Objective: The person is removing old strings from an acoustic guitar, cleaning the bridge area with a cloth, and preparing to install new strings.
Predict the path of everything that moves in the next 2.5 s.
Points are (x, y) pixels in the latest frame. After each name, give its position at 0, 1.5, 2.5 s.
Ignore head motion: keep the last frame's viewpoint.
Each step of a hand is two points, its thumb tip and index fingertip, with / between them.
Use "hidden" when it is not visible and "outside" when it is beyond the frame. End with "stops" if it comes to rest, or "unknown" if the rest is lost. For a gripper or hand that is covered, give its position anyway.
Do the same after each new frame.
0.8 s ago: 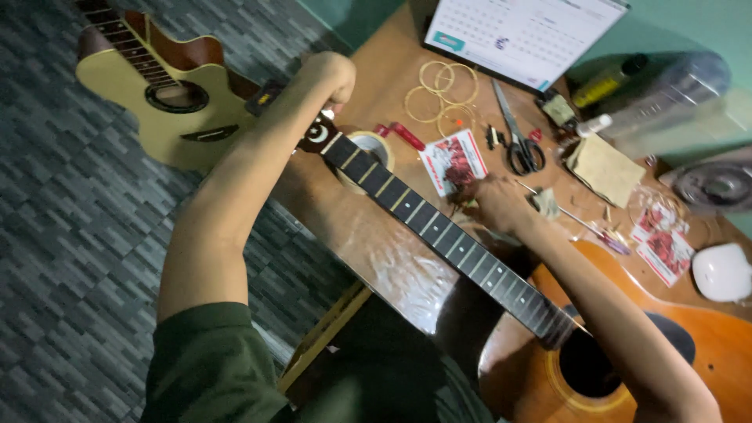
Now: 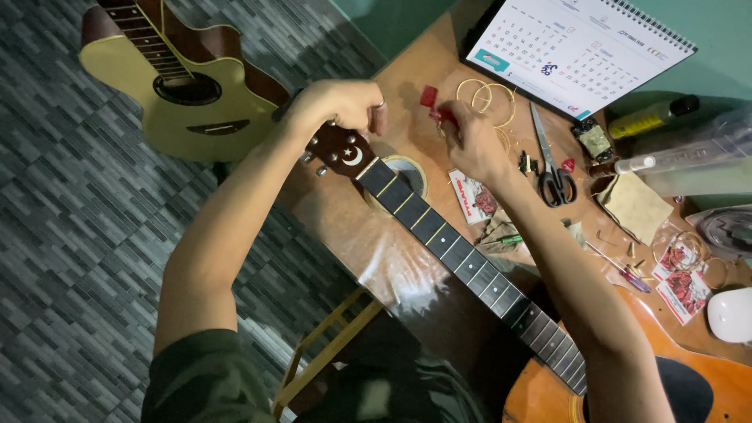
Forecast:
red string winder: (439, 110) (356, 121) (367, 127)
left hand: (364, 140)/(379, 138) (382, 180)/(350, 162) (372, 178)/(355, 160)
right hand: (441, 125)/(434, 112) (363, 109)/(358, 105) (375, 122)/(365, 126)

